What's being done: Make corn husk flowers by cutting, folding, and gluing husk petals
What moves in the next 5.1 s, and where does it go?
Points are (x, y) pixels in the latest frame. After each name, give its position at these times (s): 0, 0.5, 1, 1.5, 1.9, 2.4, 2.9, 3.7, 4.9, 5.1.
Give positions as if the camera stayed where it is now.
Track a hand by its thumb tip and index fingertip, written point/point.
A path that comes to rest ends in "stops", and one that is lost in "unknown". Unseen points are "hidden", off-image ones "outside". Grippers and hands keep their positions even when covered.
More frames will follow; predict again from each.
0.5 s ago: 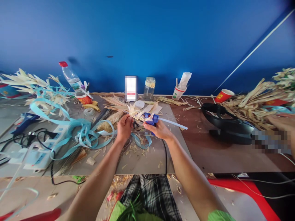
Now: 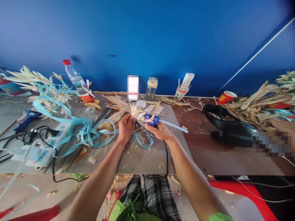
blue hot glue gun: (152, 120) (152, 120) (150, 122) (152, 120) (153, 119) (152, 119) (152, 120) (156, 113) (166, 116) (166, 116)
small corn husk flower: (133, 110) (134, 111) (132, 110) (133, 110) (133, 110) (132, 110) (133, 110) (128, 108) (144, 115) (144, 115)
left hand: (133, 117)/(135, 120) (133, 117)/(135, 121) (131, 117)/(133, 118) (132, 117)/(133, 120) (132, 117)/(134, 120) (131, 117)/(133, 119) (131, 117)/(133, 119) (131, 114)/(131, 114) (144, 122)/(143, 122) (145, 123)/(146, 124)
right hand: (146, 126)/(147, 128) (145, 125)/(146, 127) (145, 127)/(145, 129) (145, 126)/(146, 128) (146, 125)/(149, 128) (145, 126)/(147, 128) (145, 126)/(147, 128) (153, 119)/(156, 116) (145, 120)/(144, 119) (145, 121)/(145, 121)

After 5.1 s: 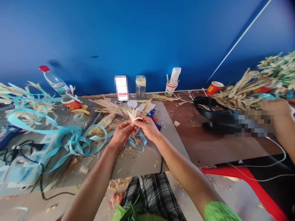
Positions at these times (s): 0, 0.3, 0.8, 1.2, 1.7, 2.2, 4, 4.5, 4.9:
small corn husk flower: (133, 116) (133, 116) (134, 118) (134, 119) (133, 119) (128, 115) hidden (115, 112) (115, 112)
right hand: (134, 122)/(135, 122) (135, 121)/(135, 123) (136, 125)/(137, 125) (137, 123)/(137, 124) (136, 123)/(137, 124) (138, 119)/(136, 116) (144, 112)/(144, 108) (147, 104)/(145, 104) (147, 107)/(145, 105)

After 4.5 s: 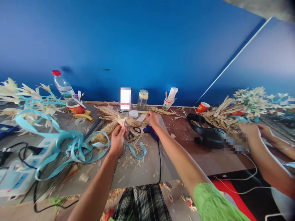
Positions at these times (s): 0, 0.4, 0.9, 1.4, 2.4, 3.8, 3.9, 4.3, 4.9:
small corn husk flower: (122, 121) (121, 120) (122, 120) (122, 120) (122, 121) (115, 120) (114, 119) (112, 119) (128, 122)
short light blue ribbon: (137, 153) (137, 153) (137, 153) (137, 153) (137, 153) (137, 153) (137, 153) (140, 138) (138, 142)
left hand: (126, 126)/(127, 126) (126, 126)/(127, 126) (126, 126)/(127, 127) (126, 126)/(128, 127) (126, 126)/(127, 127) (120, 124)/(122, 127) (119, 124)/(121, 126) (118, 123)/(120, 125) (130, 129)/(132, 128)
right hand: (148, 115)/(146, 115) (148, 118)/(145, 116) (149, 104)/(146, 103) (145, 118)/(141, 117) (144, 120)/(144, 121) (136, 129)/(133, 130) (131, 139)/(134, 142) (139, 135)/(140, 139) (136, 129)/(135, 126)

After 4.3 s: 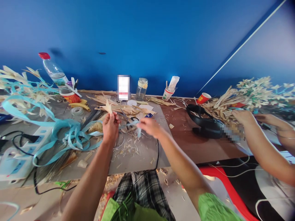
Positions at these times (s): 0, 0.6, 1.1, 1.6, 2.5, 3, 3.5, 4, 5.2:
small corn husk flower: (108, 108) (125, 111) (126, 111) (128, 112) (130, 113) (132, 114) (132, 114) (130, 113) hidden
short light blue ribbon: (137, 128) (137, 131) (137, 118) (140, 116) (137, 130) (138, 131) (136, 130) (136, 130) (137, 121)
left hand: (115, 112)/(116, 114) (128, 118)/(130, 118) (129, 118)/(130, 120) unknown
right hand: (137, 125)/(137, 129) (133, 118)/(132, 115) (156, 106)/(153, 104) (152, 106)/(152, 108) (133, 118)/(132, 121) (133, 120)/(132, 122) (134, 120)/(132, 121) (134, 119)/(131, 119) (141, 116)/(139, 115)

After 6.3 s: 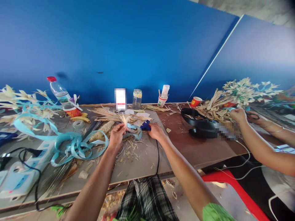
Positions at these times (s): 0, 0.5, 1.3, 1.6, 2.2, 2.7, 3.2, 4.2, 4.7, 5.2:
blue hot glue gun: (146, 126) (170, 116) (148, 125) (145, 128) (143, 131) (143, 131) (143, 131) (150, 127) (145, 127) (146, 126)
short light blue ribbon: (136, 131) (134, 136) (133, 135) (135, 138) (135, 142) stops
right hand: (149, 131)/(150, 127) (170, 119)/(164, 118) (143, 131)/(141, 128) (140, 135)/(139, 134) (137, 137)/(139, 138) (137, 136)/(138, 138) (137, 137)/(140, 140) (147, 128)/(145, 132) (142, 129)/(143, 136) (143, 127)/(144, 133)

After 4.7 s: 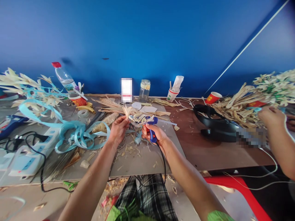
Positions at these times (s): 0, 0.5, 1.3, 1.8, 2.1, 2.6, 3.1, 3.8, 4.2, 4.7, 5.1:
blue hot glue gun: (150, 122) (151, 122) (152, 122) (152, 121) (155, 120) (159, 118) (152, 123) (159, 124) stops
small corn husk flower: (127, 112) (127, 112) (128, 113) (128, 113) (127, 112) (129, 112) (130, 113) (141, 119) (139, 119) (143, 119) (142, 120)
short light blue ribbon: (138, 136) (138, 136) (138, 137) (138, 137) (139, 134) (139, 131) (139, 129) (139, 135) (139, 136) (140, 137) (142, 139)
left hand: (130, 119)/(129, 117) (130, 119)/(129, 118) (131, 119)/(130, 118) (131, 119)/(130, 119) (130, 119)/(128, 118) (131, 120)/(129, 118) (132, 120)/(130, 119) (139, 126)/(139, 124) (137, 126)/(138, 125) (135, 121)/(137, 121) (138, 124)/(137, 126)
right hand: (146, 125)/(147, 132) (148, 123)/(148, 129) (149, 121)/(149, 129) (148, 122)/(148, 129) (151, 121)/(150, 128) (154, 121)/(158, 121) (152, 126)/(155, 122) (139, 124)/(139, 126) (137, 125)/(138, 127) (139, 124)/(140, 127) (138, 126)/(139, 129)

